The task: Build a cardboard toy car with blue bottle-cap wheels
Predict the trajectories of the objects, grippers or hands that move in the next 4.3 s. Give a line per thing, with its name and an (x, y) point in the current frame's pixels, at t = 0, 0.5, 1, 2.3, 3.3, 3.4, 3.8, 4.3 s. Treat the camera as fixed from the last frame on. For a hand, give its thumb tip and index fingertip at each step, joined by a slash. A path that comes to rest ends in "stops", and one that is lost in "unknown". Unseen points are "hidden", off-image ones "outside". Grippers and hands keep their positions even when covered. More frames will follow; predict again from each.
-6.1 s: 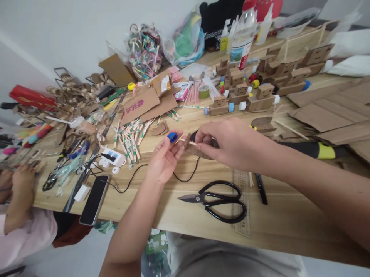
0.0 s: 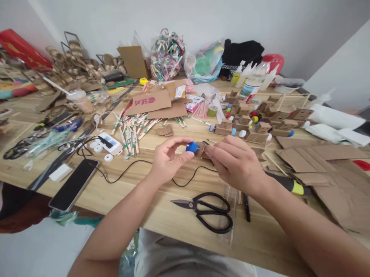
blue bottle cap: (192, 147) (191, 146) (197, 132) hidden (154, 122) (158, 124) (166, 128) (165, 129)
cardboard chassis with axle and blue wheel: (203, 152) (203, 155) (203, 147) hidden (152, 134) (156, 135) (161, 136) (160, 130)
black hot glue gun: (205, 148) (205, 148) (205, 148) (205, 148) (205, 148) (205, 148) (201, 141) (202, 114)
left hand: (196, 152)/(193, 141) (194, 151)/(194, 141) (197, 148)/(195, 153) unknown
right hand: (208, 149)/(201, 158) (203, 153)/(201, 161) (204, 144)/(202, 150) (202, 141)/(196, 142) (228, 172)/(226, 172) (217, 162)/(217, 158) (201, 151)/(203, 151) (191, 124)/(194, 141)

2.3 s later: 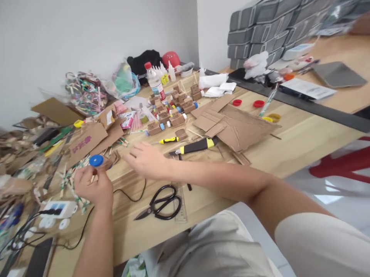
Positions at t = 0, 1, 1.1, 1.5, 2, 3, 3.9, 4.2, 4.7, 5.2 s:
blue bottle cap: hidden (73, 170) (83, 167) (98, 164) (95, 165) (100, 167) (99, 169) stops
cardboard chassis with axle and blue wheel: hidden (78, 181) (87, 177) (98, 173) (90, 170) (94, 173) (93, 174) stops
black hot glue gun: (146, 156) (146, 156) (146, 156) (141, 152) (109, 148) (114, 155) stops
right hand: (126, 158)/(125, 160) (165, 165)/(166, 165) (158, 161)/(159, 157) (145, 160)/(145, 159) (87, 160)/(112, 164) (92, 164)/(117, 176) (95, 165)/(119, 177) (90, 165)/(122, 174) (92, 166)/(122, 174) (93, 165)/(123, 174)

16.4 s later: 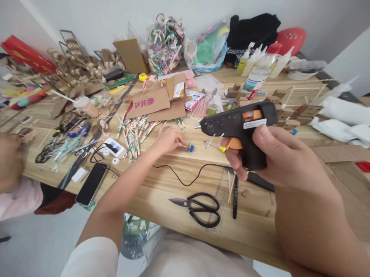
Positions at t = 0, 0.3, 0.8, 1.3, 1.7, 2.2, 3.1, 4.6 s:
black hot glue gun: (242, 129) (213, 135) (178, 156) (151, 163) (153, 158) stops
left hand: (178, 143)/(180, 147) (162, 142)/(164, 144) (188, 175)/(186, 168) (152, 176)/(150, 179) (153, 164)/(152, 164) (183, 156)/(185, 148) (187, 158)/(187, 148) (184, 161)/(188, 150)
right hand: (253, 125)/(229, 149) (217, 129)/(210, 151) (176, 153)/(166, 163) (190, 151)/(188, 152) (194, 152)/(185, 142) (190, 154)/(185, 142) (193, 151)/(183, 146) (189, 151)/(183, 147)

